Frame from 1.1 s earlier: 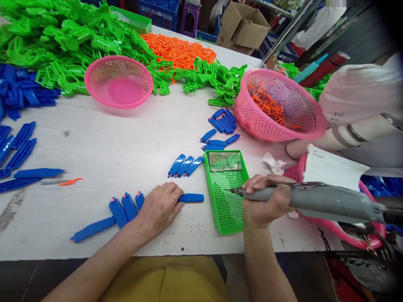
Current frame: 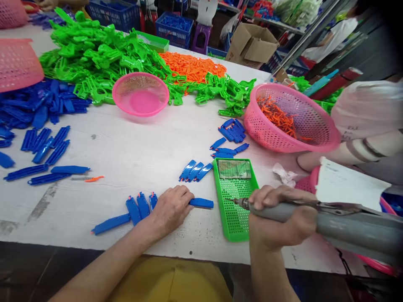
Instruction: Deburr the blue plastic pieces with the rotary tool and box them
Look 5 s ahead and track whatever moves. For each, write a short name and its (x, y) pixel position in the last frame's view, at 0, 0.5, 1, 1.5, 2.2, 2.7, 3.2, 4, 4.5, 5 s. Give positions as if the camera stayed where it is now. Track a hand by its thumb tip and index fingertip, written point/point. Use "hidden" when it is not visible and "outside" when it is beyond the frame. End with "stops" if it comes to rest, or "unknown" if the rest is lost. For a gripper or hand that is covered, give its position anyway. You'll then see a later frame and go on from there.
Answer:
gray rotary tool: (331, 225) (269, 215) (250, 211) (327, 233) (317, 204) (315, 209) (327, 215) (309, 250) (297, 249) (335, 251)
blue plastic piece: (201, 203) (198, 204) (198, 204) (176, 204) hidden hidden (159, 198) stops
blue plastic piece: (204, 172) (204, 172) (204, 172) (204, 172) (208, 202) (207, 204) (209, 204) (206, 221) stops
left hand: (190, 204)/(192, 201) (191, 206)/(192, 203) (191, 205)/(191, 204) (170, 198)/(175, 193) (197, 203)/(214, 193) (179, 211)/(186, 207) (202, 210)/(206, 201) (197, 222)/(199, 214) stops
right hand: (301, 207)/(282, 200) (232, 201)/(228, 195) (211, 198)/(213, 198) (290, 210)/(275, 202) (282, 190)/(279, 190) (281, 191)/(277, 194) (288, 196)/(284, 195) (263, 230)/(256, 222) (255, 232)/(248, 222) (291, 228)/(276, 218)

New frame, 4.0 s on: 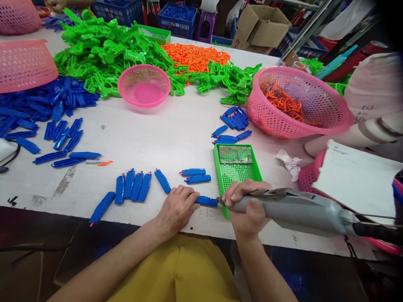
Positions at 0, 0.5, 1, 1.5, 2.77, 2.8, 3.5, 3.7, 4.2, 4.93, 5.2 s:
gray rotary tool: (293, 211) (281, 209) (318, 211) (322, 195) (275, 212) (273, 212) (251, 208) (276, 210) (340, 225) (332, 210) (327, 207)
blue plastic piece: (162, 181) (162, 181) (162, 181) (162, 181) (162, 181) (162, 181) (162, 181) (162, 181) (152, 166) stops
blue plastic piece: (206, 201) (206, 202) (206, 200) (203, 195) (202, 198) (202, 198) (199, 199) (200, 202) (165, 194) (160, 190) (160, 190)
blue plastic piece: (199, 179) (199, 179) (199, 179) (199, 179) (199, 179) (199, 179) (199, 179) (199, 179) (199, 179) (206, 196) (204, 197)
left hand: (197, 202)/(199, 196) (199, 202)/(199, 198) (198, 201)/(198, 197) (194, 198)/(199, 193) (194, 200)/(196, 196) (194, 200)/(196, 196) (194, 200)/(194, 199) (190, 203)/(191, 202) (152, 190)/(164, 185) (197, 195)/(207, 192) (199, 199)/(202, 191)
right hand: (252, 198)/(247, 192) (244, 198)/(239, 192) (279, 195)/(267, 188) (286, 180)/(281, 178) (244, 203)/(236, 192) (241, 201)/(233, 191) (213, 195)/(213, 193) (251, 202)/(241, 193) (316, 210)/(297, 199) (291, 191)/(288, 191) (288, 189)/(284, 191)

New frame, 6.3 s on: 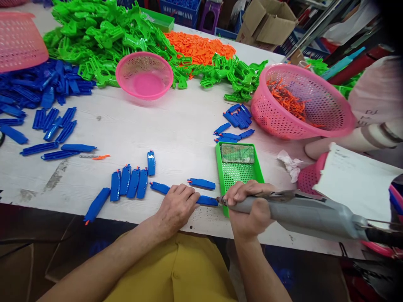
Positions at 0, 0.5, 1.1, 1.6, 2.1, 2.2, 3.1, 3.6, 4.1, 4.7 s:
gray rotary tool: (297, 213) (302, 219) (334, 208) (325, 203) (308, 225) (299, 220) (273, 208) (326, 222) (329, 199) (319, 194)
blue plastic piece: (207, 200) (206, 201) (206, 201) (209, 202) (206, 202) (205, 202) (202, 200) (198, 204) (201, 208) (201, 208)
left hand: (199, 202)/(199, 198) (199, 202)/(199, 198) (192, 202)/(196, 192) (196, 200)/(199, 192) (196, 200)/(197, 196) (196, 200)/(196, 197) (197, 201)/(195, 198) (185, 198)/(187, 196) (195, 186)/(198, 182) (194, 189)/(198, 184)
right hand: (257, 198)/(251, 194) (265, 203)/(257, 201) (303, 191)/(292, 188) (293, 186)/(288, 187) (265, 206)/(255, 199) (255, 203)/(246, 196) (232, 194)/(229, 194) (284, 201)/(268, 194) (297, 183)/(291, 182) (283, 176)/(277, 182)

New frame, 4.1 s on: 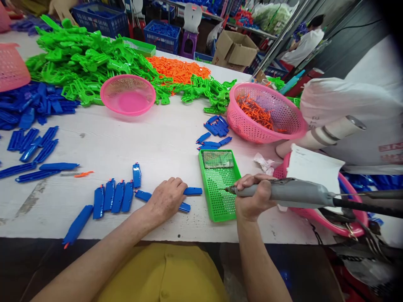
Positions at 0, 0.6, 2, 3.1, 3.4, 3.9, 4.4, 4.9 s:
gray rotary tool: (286, 192) (279, 188) (262, 195) (254, 193) (263, 196) (283, 207) (282, 209) (285, 214)
blue plastic piece: (191, 191) (193, 196) (196, 197) (200, 199) (199, 203) stops
left hand: (182, 195)/(185, 190) (181, 198)/(185, 193) (184, 198)/(186, 196) (191, 201)/(196, 197) (190, 204)/(198, 197) (202, 199)/(200, 199) (198, 199)/(200, 199) (198, 200)/(200, 202)
right hand: (263, 181)/(259, 181) (252, 176)/(249, 182) (237, 186)/(231, 185) (227, 185)/(224, 184) (237, 187)/(231, 184) (270, 197)/(246, 188) (266, 199)/(243, 190) (273, 207)/(247, 194)

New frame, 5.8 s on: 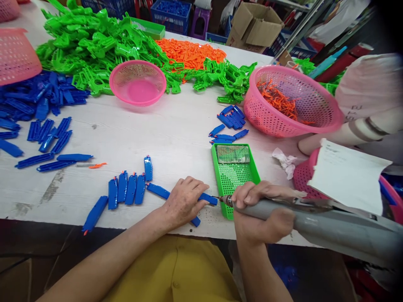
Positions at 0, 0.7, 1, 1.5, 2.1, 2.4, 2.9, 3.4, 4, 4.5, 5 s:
gray rotary tool: (315, 221) (294, 207) (287, 210) (336, 202) (321, 197) (322, 197) (317, 195) (299, 207) (265, 196) (251, 196) (301, 214)
blue plastic piece: (208, 199) (208, 198) (208, 198) (207, 194) (206, 192) (206, 193) (206, 193) (207, 193) (206, 194) (204, 193) (199, 195)
left hand: (206, 200)/(208, 190) (198, 198)/(200, 195) (199, 199)/(200, 196) (199, 196)/(200, 192) (194, 195)/(198, 190) (195, 194)/(197, 190) (194, 194)/(196, 190) (197, 196)/(197, 192) (198, 196)/(197, 194) (199, 197)/(196, 195) (187, 191)/(190, 191)
right hand: (284, 207)/(266, 196) (259, 195)/(250, 191) (245, 198)/(241, 196) (312, 190)/(292, 185) (291, 183)/(282, 181) (292, 184)/(282, 181) (286, 181)/(279, 181) (272, 194)/(258, 185) (232, 185)/(227, 180) (215, 188)/(216, 186) (284, 204)/(266, 194)

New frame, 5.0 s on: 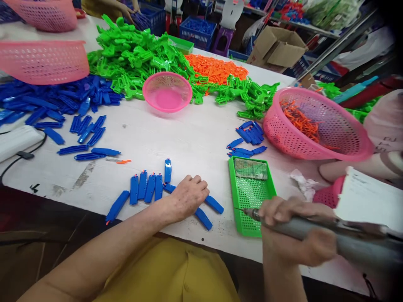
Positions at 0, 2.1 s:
gray rotary tool: (337, 239) (292, 248)
left hand: (202, 197)/(205, 198) (94, 249)/(98, 247)
right hand: (317, 227)/(296, 214) (287, 240)/(268, 226)

